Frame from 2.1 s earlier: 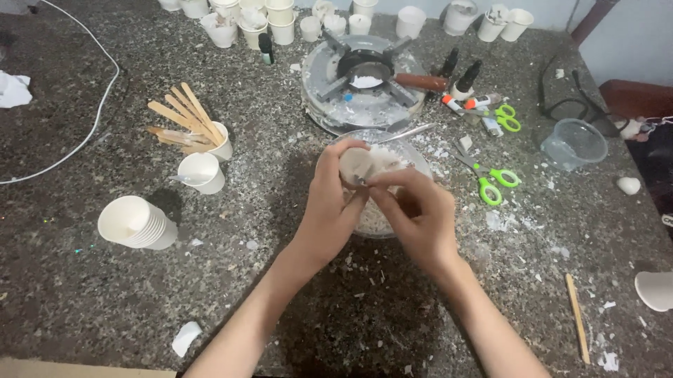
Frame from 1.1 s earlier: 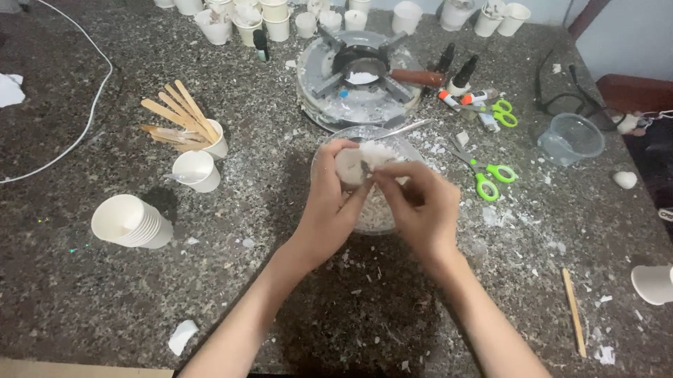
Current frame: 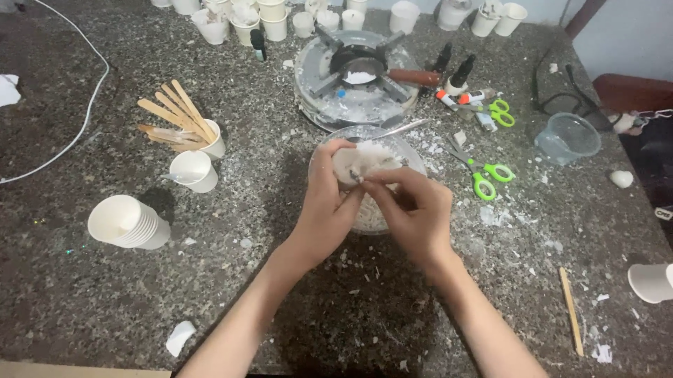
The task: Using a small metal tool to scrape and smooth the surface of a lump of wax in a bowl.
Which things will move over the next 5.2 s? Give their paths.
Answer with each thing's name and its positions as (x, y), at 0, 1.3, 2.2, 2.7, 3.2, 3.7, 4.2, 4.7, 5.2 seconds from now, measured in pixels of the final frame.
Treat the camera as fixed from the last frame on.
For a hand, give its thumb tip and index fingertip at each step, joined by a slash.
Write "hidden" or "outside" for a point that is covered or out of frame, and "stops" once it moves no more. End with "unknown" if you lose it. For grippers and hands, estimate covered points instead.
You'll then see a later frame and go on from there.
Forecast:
small metal blade: (355, 175) (354, 180) (355, 181) (361, 170) (366, 169) (385, 153) (361, 172) (380, 158) (380, 156)
left hand: (360, 180)/(354, 148) (360, 181)/(351, 147) (356, 178)/(353, 144) (361, 177)/(357, 150) (361, 183)/(357, 153) (349, 159)/(350, 143) (319, 141)/(349, 135) (331, 152)/(352, 157) (330, 157)/(348, 157)
right hand: (366, 179)/(365, 176) (363, 187)/(363, 185) (363, 186)/(363, 182) (371, 171)/(371, 170) (374, 176)/(376, 170) (393, 160)/(391, 156) (371, 180)/(369, 172) (393, 167)/(389, 165) (396, 164)/(393, 162)

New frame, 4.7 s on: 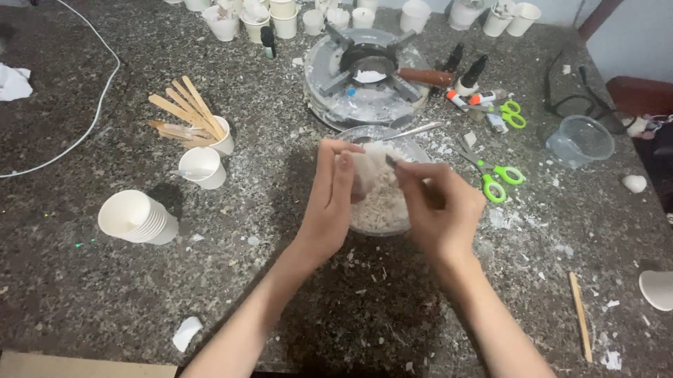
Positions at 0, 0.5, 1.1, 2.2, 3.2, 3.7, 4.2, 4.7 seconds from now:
whitish wax lump: (361, 170) (361, 170) (359, 166) (355, 164) (356, 166) (354, 166) (356, 165) (341, 161)
small metal blade: (391, 162) (392, 160) (368, 182) (367, 177) (367, 181) (362, 185) (365, 181) (375, 174)
left hand: (343, 156)/(363, 160) (343, 160)/(360, 160) (340, 156)/(358, 158) (341, 157)/(352, 161) (339, 152)/(354, 156) (335, 154)/(346, 161) (341, 155)/(350, 164) (342, 155)/(347, 153)
right hand: (405, 171)/(401, 169) (408, 167)/(405, 166) (378, 191)/(379, 189) (381, 182)/(381, 176) (379, 188)/(379, 178) (372, 193)/(372, 185) (379, 184)/(376, 178) (385, 178)/(386, 171)

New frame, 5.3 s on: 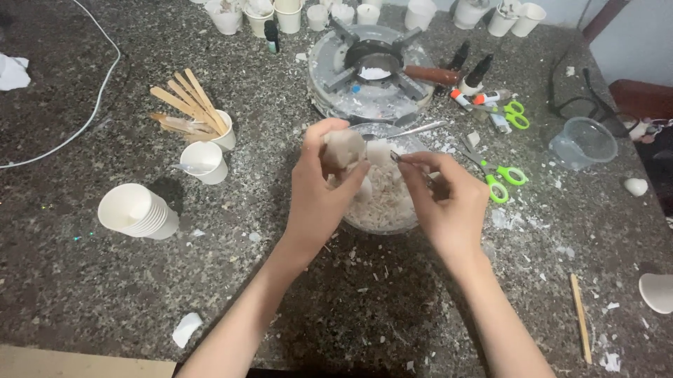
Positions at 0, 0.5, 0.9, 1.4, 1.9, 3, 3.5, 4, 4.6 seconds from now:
whitish wax lump: (345, 149) (375, 151) (385, 160) (381, 157) (385, 159) (378, 161) (385, 164) (389, 164) (379, 161)
small metal blade: (395, 156) (384, 163) (400, 161) (390, 159) (399, 153) (388, 170) (407, 163) (410, 159) (389, 165)
left hand: (369, 163)/(343, 120) (385, 169)/(374, 127) (391, 177)/(385, 135) (383, 172)/(379, 132) (391, 174)/(385, 132) (390, 184)/(375, 144) (390, 190)/(377, 153) (393, 193)/(378, 159) (386, 185)/(373, 153)

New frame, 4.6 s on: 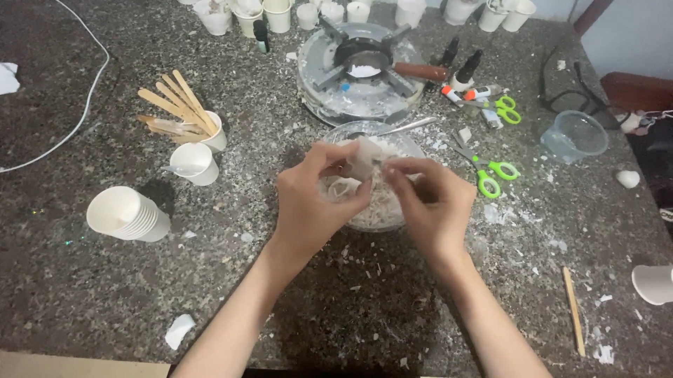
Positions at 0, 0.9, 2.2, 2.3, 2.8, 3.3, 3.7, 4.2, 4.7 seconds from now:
whitish wax lump: (366, 159) (379, 160) (366, 157) (367, 156) (357, 165) (350, 166) (350, 164) (350, 163) (344, 157)
small metal blade: (377, 163) (405, 146) (379, 162) (376, 167) (360, 184) (354, 187) (353, 184) (355, 182) (370, 165)
left hand: (374, 182)/(359, 151) (376, 184)/(364, 154) (378, 173)/(363, 139) (376, 171)/(364, 138) (338, 154)/(363, 147) (331, 149)/(355, 162) (329, 150)/(351, 163) (329, 150)/(353, 160) (325, 145)/(343, 153)
right hand: (388, 170)/(389, 162) (414, 147)/(412, 144) (387, 169)/(390, 161) (385, 173)/(387, 165) (368, 185)/(369, 181) (361, 185)/(363, 180) (362, 185)/(368, 185) (363, 179)/(365, 180) (379, 170)/(385, 165)

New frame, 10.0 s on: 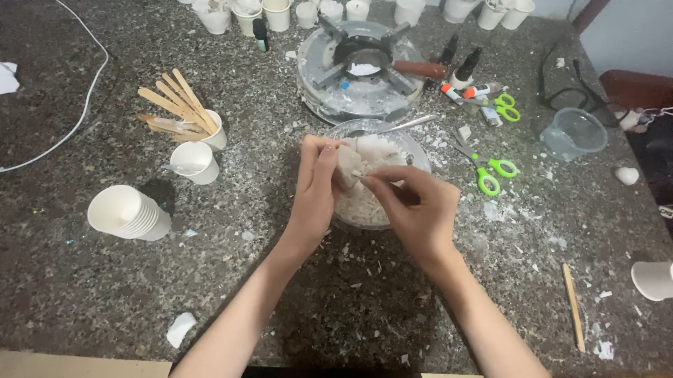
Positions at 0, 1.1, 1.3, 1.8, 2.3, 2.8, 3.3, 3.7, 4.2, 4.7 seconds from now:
whitish wax lump: (348, 166) (343, 164) (345, 164) (348, 167) (346, 167) (348, 172) (358, 171) stops
small metal blade: (357, 176) (352, 188) (350, 184) (357, 176) (356, 189) (356, 185) (371, 171) (373, 171) (372, 171) (366, 180)
left hand: (332, 145)/(339, 164) (323, 138)/(338, 161) (325, 144)/(338, 167) (331, 147)/(347, 162) (327, 145)/(354, 153) (331, 148)/(357, 155) (340, 148)/(360, 159) (341, 149)/(364, 162) stops
right hand: (369, 172)/(370, 166) (359, 187)/(359, 185) (357, 182)/(359, 180) (368, 178)/(374, 173) (365, 189)/(365, 183) (363, 183)/(366, 177) (388, 171)/(381, 181) (388, 172)/(382, 178) (385, 171)/(379, 180) (375, 178)/(371, 184)

